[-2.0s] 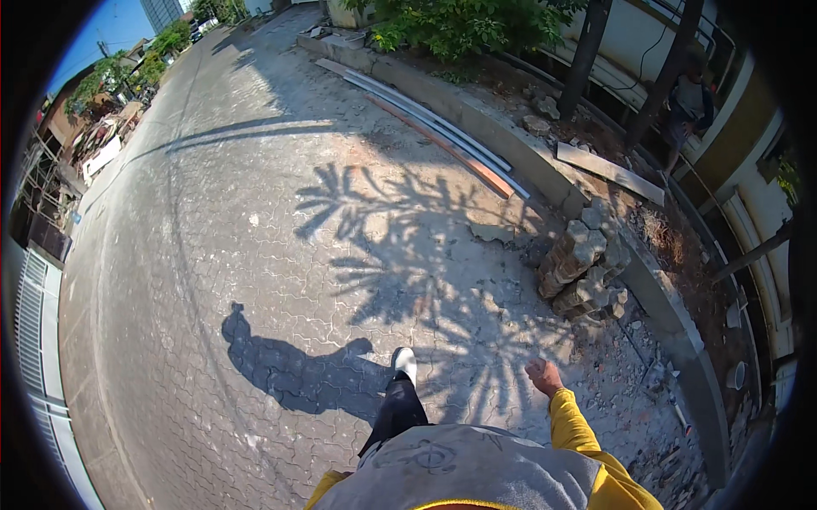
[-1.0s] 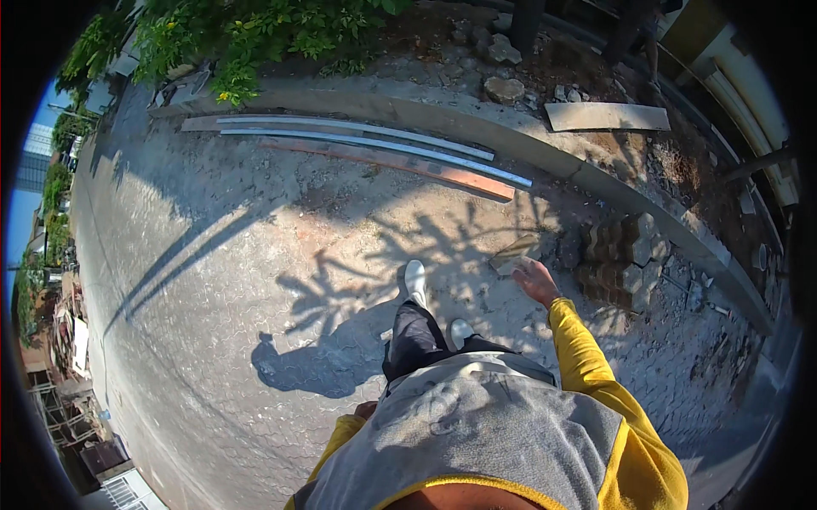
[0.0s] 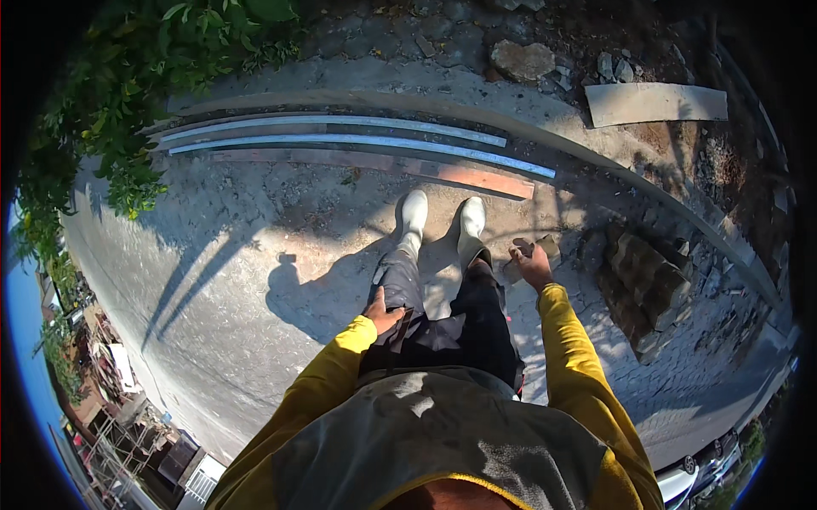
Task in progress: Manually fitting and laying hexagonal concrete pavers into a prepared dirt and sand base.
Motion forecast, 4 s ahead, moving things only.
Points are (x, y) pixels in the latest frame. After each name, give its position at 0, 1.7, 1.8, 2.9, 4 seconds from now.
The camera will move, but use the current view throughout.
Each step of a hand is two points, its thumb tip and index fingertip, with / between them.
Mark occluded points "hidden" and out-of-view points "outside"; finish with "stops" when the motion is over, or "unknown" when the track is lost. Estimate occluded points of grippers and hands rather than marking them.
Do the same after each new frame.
long silver metal bar: (373, 140) (315, 195) (312, 196) (390, 354) (577, 460)
left hand: (403, 311)/(376, 284) (420, 273)/(406, 267) (405, 267)/(403, 263) (419, 320)/(423, 322) (508, 408)/(518, 412)
right hand: (508, 249)/(514, 244) (526, 279)/(524, 266) (530, 287)/(526, 269) (575, 426)/(582, 413) (643, 490)/(647, 488)

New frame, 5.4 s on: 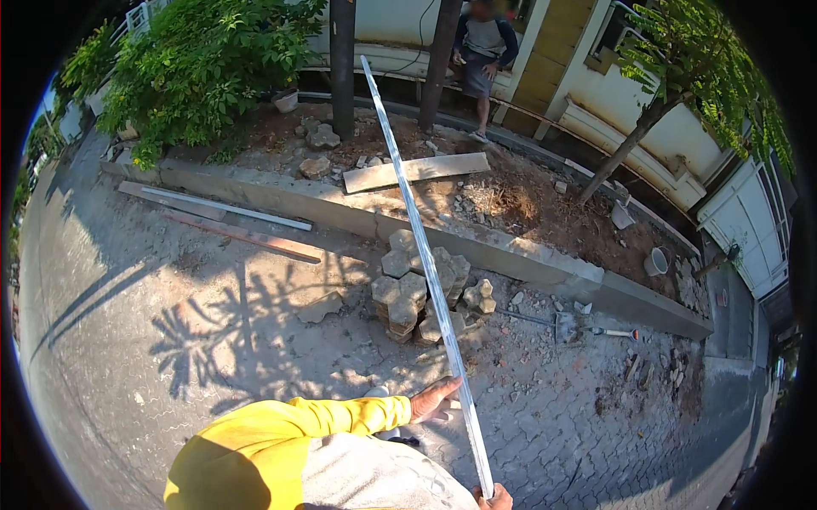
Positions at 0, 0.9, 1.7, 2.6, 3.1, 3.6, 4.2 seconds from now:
long silver metal bar: (434, 287) (507, 303) (560, 245) (557, 217) (541, 229) (528, 220) (521, 174)
left hand: (458, 375)/(465, 384) (551, 364)/(549, 379) (604, 317)/(600, 330) (513, 284)/(504, 291) (510, 314)/(508, 318) (489, 334)/(486, 337) (499, 381)/(498, 383)
right hand: (474, 489)/(489, 477) (577, 472)/(575, 472) (621, 422)/(626, 424) (631, 339)/(634, 336) (633, 324)/(634, 320) (612, 304)/(611, 299) (557, 211)/(561, 212)

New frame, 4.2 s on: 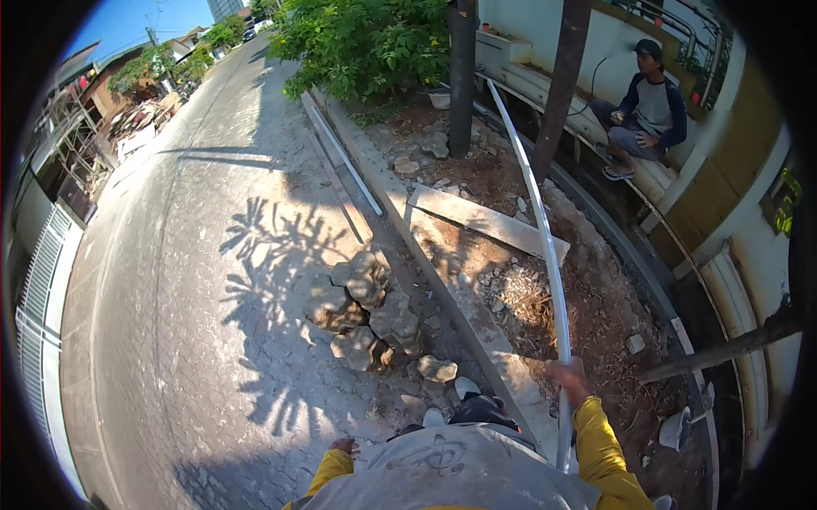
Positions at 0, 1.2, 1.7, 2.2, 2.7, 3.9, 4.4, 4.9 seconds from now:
long silver metal bar: (558, 293) (571, 222) (572, 193) (569, 187) (567, 169) (601, 220) stops
left hand: (350, 436)/(354, 438) (369, 459)/(368, 457) (372, 454)/(370, 454) (374, 454)/(372, 453) (375, 453)/(373, 452) (369, 425)/(367, 423) (372, 430)/(371, 424) (359, 426)/(361, 427)
right hand: (548, 367)/(555, 373) (555, 268)/(559, 273) (552, 244)/(554, 249) (553, 238)/(560, 235) (546, 203)/(551, 200) (506, 392)/(509, 391) (515, 425)/(522, 427) (509, 446)/(516, 442)

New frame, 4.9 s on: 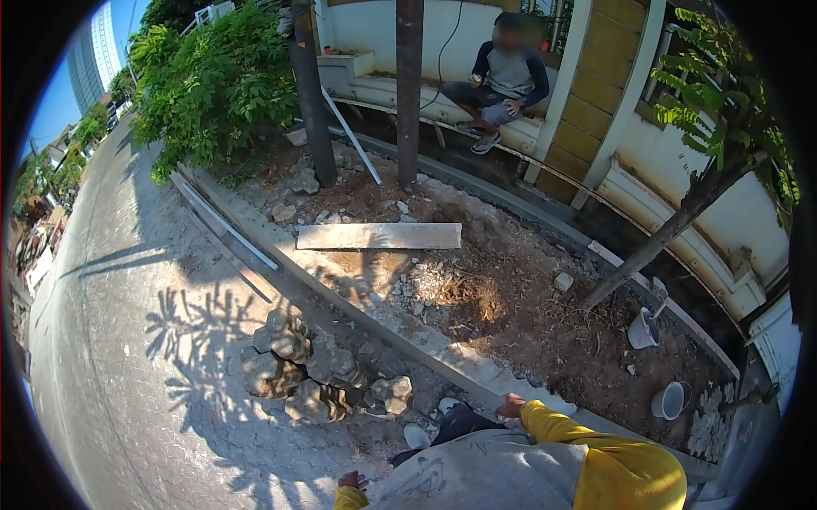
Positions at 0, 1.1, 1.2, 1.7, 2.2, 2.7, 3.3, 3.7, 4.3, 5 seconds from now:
left hand: (353, 469)/(356, 469) (369, 469)/(366, 464) (373, 468)/(369, 463) (372, 474)/(372, 472) (394, 479)/(391, 478) (409, 491)/(402, 488) (404, 483)/(399, 482) (392, 493)/(388, 489) (387, 484)/(387, 484) (354, 500)/(356, 499)
right hand: (497, 418)/(500, 412) (493, 392)/(492, 392) (496, 392)/(494, 390) (485, 391)/(489, 385) (497, 387)/(496, 384) (490, 377)/(490, 373) (495, 385)/(495, 379) (484, 386)/(488, 380) (488, 386)/(490, 378) (437, 410)/(448, 416)

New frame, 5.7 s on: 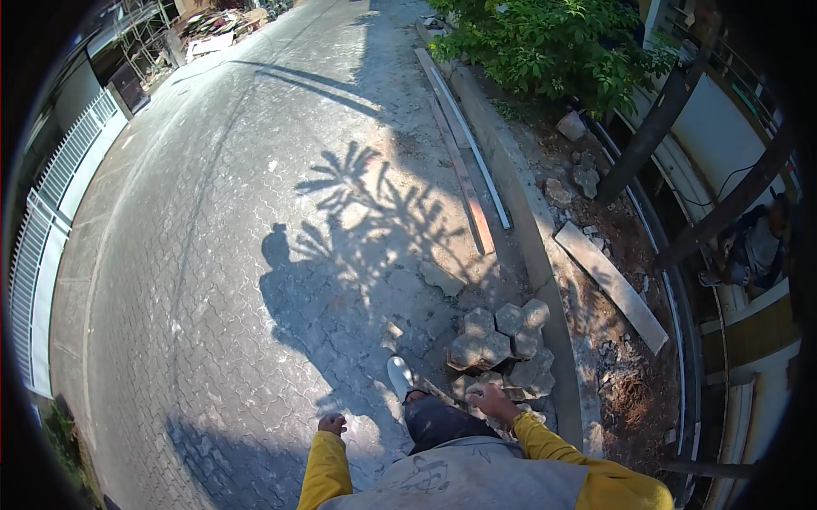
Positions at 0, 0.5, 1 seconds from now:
left hand: (341, 414)/(340, 411) (289, 379)/(288, 376) (295, 246)/(294, 246)
right hand: (466, 398)/(467, 394) (394, 254)/(393, 258) (423, 192)/(424, 197)

